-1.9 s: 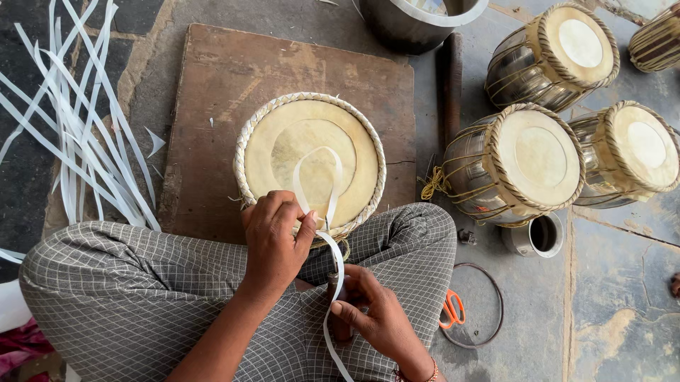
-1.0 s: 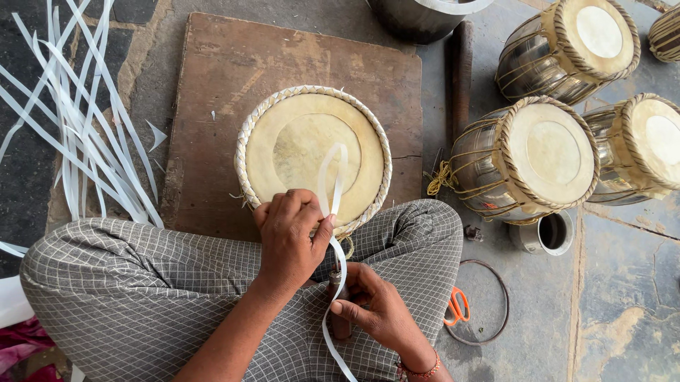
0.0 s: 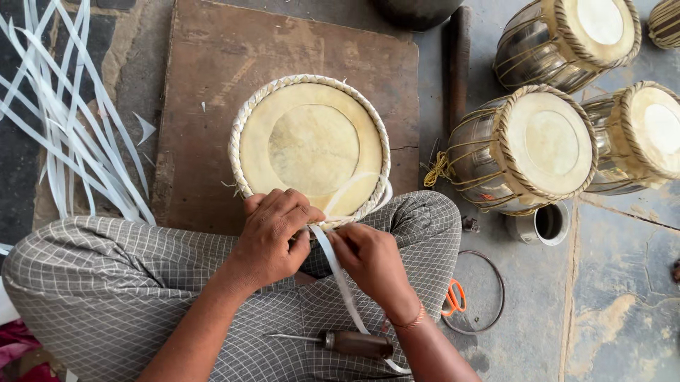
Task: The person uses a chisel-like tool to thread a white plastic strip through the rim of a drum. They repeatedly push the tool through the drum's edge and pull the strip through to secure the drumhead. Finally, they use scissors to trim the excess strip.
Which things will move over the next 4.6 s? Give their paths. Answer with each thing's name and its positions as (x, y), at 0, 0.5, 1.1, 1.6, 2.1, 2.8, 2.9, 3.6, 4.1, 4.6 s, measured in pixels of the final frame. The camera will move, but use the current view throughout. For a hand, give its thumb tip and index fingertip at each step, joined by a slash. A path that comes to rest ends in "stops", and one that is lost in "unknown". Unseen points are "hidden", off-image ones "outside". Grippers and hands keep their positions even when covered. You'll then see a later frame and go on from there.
steel drum with white braided rim: (309, 154) (312, 155) (314, 146) (309, 146) (315, 145) (316, 144) (317, 138) (310, 147) (297, 156) (295, 154)
wooden-handled awl: (342, 342) (342, 342) (342, 342) (379, 298) (391, 195) (398, 182) (394, 177) (338, 219) (331, 235) (331, 235)
white plastic strip: (336, 267) (353, 268) (351, 254) (318, 52) (355, 74) (349, 78) (355, 76) (337, 99) (377, 198) (385, 119)
left hand: (306, 233)/(321, 217) (320, 238)/(315, 226) (323, 227)/(316, 219) (327, 94)/(306, 112) (342, 126)/(334, 125) (339, 124)/(333, 126) (339, 125)/(330, 131) (331, 148)/(327, 147) (328, 173)/(320, 167) (316, 151)/(308, 149)
right hand: (330, 238)/(340, 241) (388, 253)/(378, 255) (509, 251)/(494, 228) (374, 327)/(374, 283) (385, 222)/(397, 184) (396, 206)/(401, 172) (388, 203)/(396, 168) (331, 235)/(345, 202) (352, 197)/(338, 211) (410, 189)/(394, 172)

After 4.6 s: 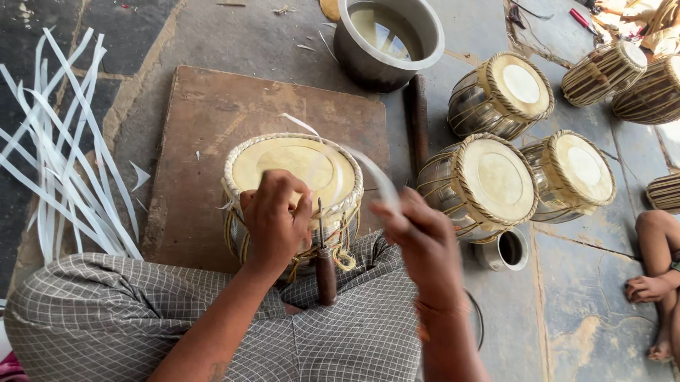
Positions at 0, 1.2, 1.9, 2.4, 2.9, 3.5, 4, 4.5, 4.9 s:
wooden-handled awl: (324, 263) (324, 263) (330, 270) (326, 281) (328, 283) hidden hidden hidden hidden
white plastic strip: (367, 166) (306, 173) (306, 180) (302, 180) (321, 190) (347, 167) (349, 273) (335, 233) (336, 256)
left hand: (311, 195)/(304, 193) (320, 204)/(311, 207) (333, 212)/(323, 212) (319, 203)/(309, 208) (335, 218)/(323, 216) (320, 225)/(329, 211) (313, 219)/(309, 203) (321, 223)/(322, 215) (313, 215)/(310, 193)
right hand: (392, 220)/(377, 208) (340, 232)/(347, 230) (320, 286)/(343, 266) (313, 289)/(327, 262) (312, 288)/(322, 261) (338, 249)/(350, 242) (371, 326)/(376, 306) (333, 243)/(349, 249) (357, 343)/(369, 318)

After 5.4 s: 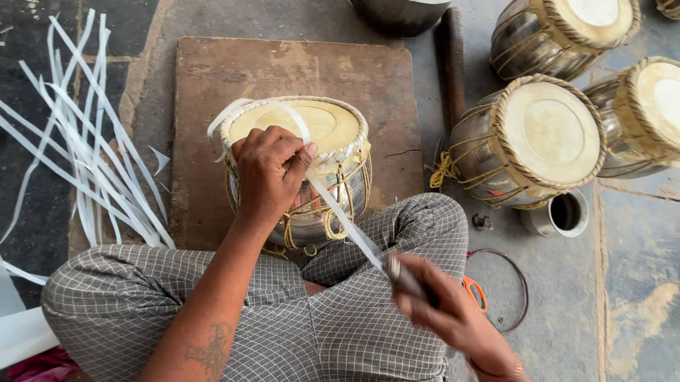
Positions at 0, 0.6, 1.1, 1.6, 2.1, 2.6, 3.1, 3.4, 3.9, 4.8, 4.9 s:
steel drum with white braided rim: (297, 170) (291, 151) (290, 150) (302, 158) (306, 175) (295, 173) (298, 174) (292, 176) (291, 173) stops
wooden-handled awl: (402, 278) (357, 193) (355, 187) (343, 196) (337, 240) (323, 252) stops
white plastic strip: (338, 212) (327, 182) (326, 179) (321, 187) (322, 243) (355, 217) (331, 197) (292, 199) (295, 171) (287, 171) (289, 171)
left hand: (316, 149)/(305, 151) (323, 152)/(290, 119) (322, 148)/(292, 121) (332, 160)/(311, 148) (337, 182)/(330, 184) (324, 184)/(321, 184) (320, 187)/(326, 186) (337, 207)/(330, 182) (321, 182)/(313, 179) stops
right hand: (402, 301)/(392, 263) (357, 218)/(358, 178) (356, 211)/(355, 175) (353, 199)/(344, 177) (339, 251)/(346, 213) (386, 248)/(371, 247) (366, 183)/(374, 183) (332, 200)/(333, 165) (345, 191)/(358, 157) (337, 191)/(341, 164) (336, 191)/(341, 165)

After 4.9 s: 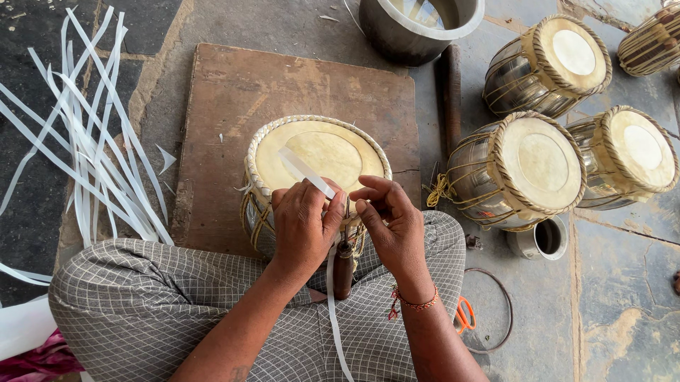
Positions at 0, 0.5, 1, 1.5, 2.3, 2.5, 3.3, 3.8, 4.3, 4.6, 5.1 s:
steel drum with white braided rim: (316, 185) (315, 184) (308, 191) (293, 183) (314, 183) (315, 184) (319, 187) (316, 179) (316, 179) (364, 179) (325, 165)
wooden-handled awl: (343, 261) (343, 261) (347, 245) (407, 341) (374, 376) stops
white plastic strip: (318, 183) (337, 188) (327, 161) (370, 245) (362, 243) (372, 264) (363, 250) (361, 234) (369, 245) (360, 276) (279, 266)
orange-handled scissors: (463, 314) (463, 314) (463, 314) (463, 314) (463, 314) (463, 314) (463, 314) (463, 314) (464, 315) (465, 309) (479, 261)
left hand: (343, 194)/(335, 191) (351, 209)/(342, 200) (327, 189)/(324, 175) (305, 173)/(307, 165) (342, 215)/(342, 202) (345, 221)/(343, 205) (347, 223)/(353, 211) (343, 214)/(341, 210) (321, 180)/(307, 182) (361, 201)/(334, 211) (275, 161)/(278, 155)
right hand: (358, 203)/(363, 180) (359, 204)/(365, 181) (336, 264)/(347, 220) (399, 342)/(422, 315) (370, 256)/(382, 259) (389, 251)/(395, 245) (358, 232)/(369, 232) (358, 263)/(366, 261) (472, 317)/(478, 309) (464, 313)/(475, 312) (469, 311)/(453, 277)

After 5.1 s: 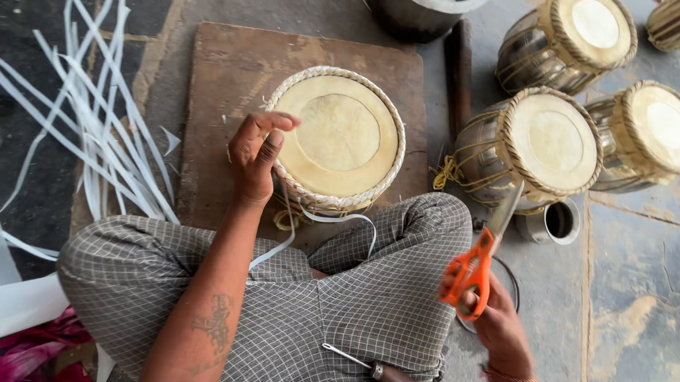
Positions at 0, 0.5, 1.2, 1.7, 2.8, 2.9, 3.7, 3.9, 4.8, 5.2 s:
steel drum with white braided rim: (333, 143) (342, 146) stops
white plastic strip: (285, 240) (285, 240) (269, 246) (256, 234) (286, 225) (289, 223) (96, 162) (94, 161) (90, 157) (90, 157)
orange-handled scissors: (483, 246) (373, 162) (352, 256) (342, 243) (331, 237) (333, 235) (389, 239) (404, 217) (428, 128) (358, 249)
left hand: (283, 133)/(287, 127) (296, 194)/(265, 169) (301, 203)/(296, 201) (292, 204)/(288, 196) (307, 197)/(309, 207) (307, 196)/(311, 206) (84, 76)/(77, 80) (218, 109)/(189, 84) (292, 199)/(262, 174) (294, 184)/(286, 184)
right hand: (471, 294)/(456, 262) (358, 203)/(356, 191) (356, 292)/(365, 285) (349, 272)/(356, 270) (341, 262)/(346, 261) (342, 263)/(346, 259) (396, 277)/(389, 260) (394, 253)/(394, 240) (406, 159)/(424, 157) (357, 291)/(365, 275)

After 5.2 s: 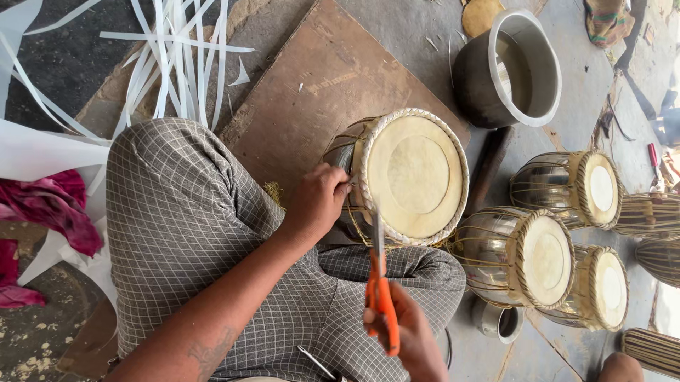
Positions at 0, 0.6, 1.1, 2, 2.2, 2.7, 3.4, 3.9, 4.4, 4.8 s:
orange-handled scissors: (379, 271) (369, 245) (366, 239) (380, 260) (375, 264) (371, 244) (374, 246) (470, 227) (500, 198) (514, 169)
left hand: (351, 184)/(343, 180) (354, 174)/(351, 184) (355, 176)/(354, 187) (330, 172)/(312, 147) (336, 174)/(333, 162) (350, 182)/(348, 175) (344, 181)/(343, 165) (364, 238)/(364, 231) (357, 211)/(344, 171) (369, 254)/(371, 215)
right hand: (367, 309)/(369, 296) (360, 277)/(362, 279) (356, 265)/(355, 267) (363, 291)/(368, 283) (361, 292)/(369, 290) (356, 269)/(363, 272) (355, 276)/(363, 274) (441, 231)/(444, 227) (470, 204)/(472, 208) (485, 184)/(491, 192)

